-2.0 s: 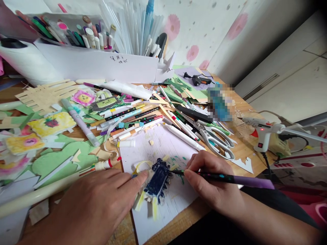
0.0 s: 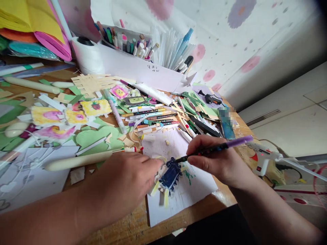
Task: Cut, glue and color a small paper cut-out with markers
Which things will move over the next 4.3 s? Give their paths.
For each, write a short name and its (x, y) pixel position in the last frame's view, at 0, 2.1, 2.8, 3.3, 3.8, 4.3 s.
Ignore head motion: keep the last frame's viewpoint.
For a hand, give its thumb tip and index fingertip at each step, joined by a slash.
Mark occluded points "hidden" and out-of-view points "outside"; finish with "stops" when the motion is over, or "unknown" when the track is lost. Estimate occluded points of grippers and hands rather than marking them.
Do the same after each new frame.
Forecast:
black marker with purple end: (215, 148) (195, 148) (196, 143) (197, 145) (198, 146) (195, 152)
left hand: (150, 170)/(159, 172) (141, 186)/(143, 199) (141, 189)/(145, 198) (141, 188)/(144, 200) (141, 190)/(144, 201) (140, 187)/(144, 200)
right hand: (186, 159)/(190, 159) (169, 157)/(178, 162) (170, 156)/(178, 161) (171, 156)/(179, 162) (170, 156)/(177, 163) (167, 159)/(175, 165)

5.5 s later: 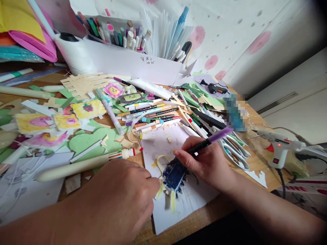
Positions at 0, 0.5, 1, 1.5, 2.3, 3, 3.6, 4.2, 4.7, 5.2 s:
black marker with purple end: (204, 144) (210, 144) (209, 148) (205, 146) (201, 148) (205, 148) (206, 148) (232, 146) (211, 159) (202, 162)
right hand: (173, 156)/(182, 163) (176, 153)/(184, 161) (177, 154)/(185, 163) (176, 155)/(185, 163) (172, 159)/(183, 167) (176, 156)/(186, 164) (176, 155)/(185, 164) (197, 151)/(203, 155) (181, 165)/(191, 171) (174, 165)/(184, 172)

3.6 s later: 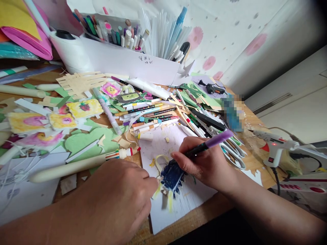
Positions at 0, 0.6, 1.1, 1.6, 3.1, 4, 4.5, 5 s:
black marker with purple end: (203, 147) (229, 145) (208, 158) (199, 161) (200, 156) (200, 162) (198, 163) (253, 156)
right hand: (173, 154)/(183, 163) (194, 150)/(200, 154) (179, 163)/(188, 170) (172, 164)/(181, 170) (174, 162)/(183, 169) (173, 165)/(183, 174) (171, 166)/(181, 175) (229, 152)/(230, 156)

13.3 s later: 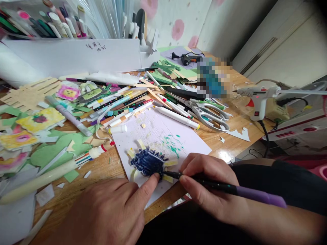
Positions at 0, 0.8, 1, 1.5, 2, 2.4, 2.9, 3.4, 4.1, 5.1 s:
black marker with purple end: (225, 187) (228, 190) (229, 187) (226, 186) (218, 174) (209, 154) (199, 146) (195, 145) (191, 143) (199, 142)
left hand: (138, 198)/(158, 181) (138, 200)/(158, 180) (137, 200)/(158, 181) (136, 200)/(158, 182) (136, 199)/(158, 180) (132, 200)/(157, 180) (133, 199)/(157, 178) (131, 202)/(157, 179) (130, 202)/(156, 178) (132, 199)/(156, 179)
right hand: (184, 178)/(192, 185) (185, 179)/(192, 189) (185, 175)/(192, 185) (183, 175)/(190, 183) (180, 168)/(187, 175) (176, 154)/(185, 162) (168, 150)/(178, 156) (164, 150)/(174, 156) (162, 147)/(171, 153) (173, 147)/(183, 153)

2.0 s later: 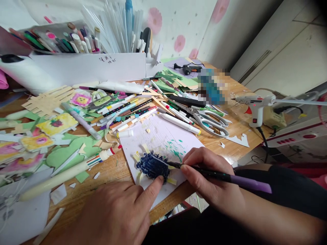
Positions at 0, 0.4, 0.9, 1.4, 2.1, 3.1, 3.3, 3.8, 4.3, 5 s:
black marker with purple end: (219, 176) (210, 157) (201, 149) (197, 148) (193, 146) (201, 146) (203, 146) (206, 149) (236, 140) hidden
dark blue marker cap: hidden hidden hidden hidden hidden hidden hidden hidden (116, 199) outside
left hand: (142, 200)/(162, 182) (138, 201)/(161, 182) (139, 199)/(161, 180) (137, 203)/(161, 181) (136, 203)/(161, 181) (138, 200)/(160, 181) (138, 199)/(161, 181) (140, 200)/(161, 181) (127, 188)/(140, 176) outside
right hand: (183, 170)/(190, 176) (180, 157)/(188, 165) (173, 153)/(182, 159) (169, 153)/(178, 158) (167, 150)/(175, 155) (177, 151)/(186, 156) (179, 151)/(188, 156) (181, 154)/(190, 160) (204, 135)/(213, 143) unknown

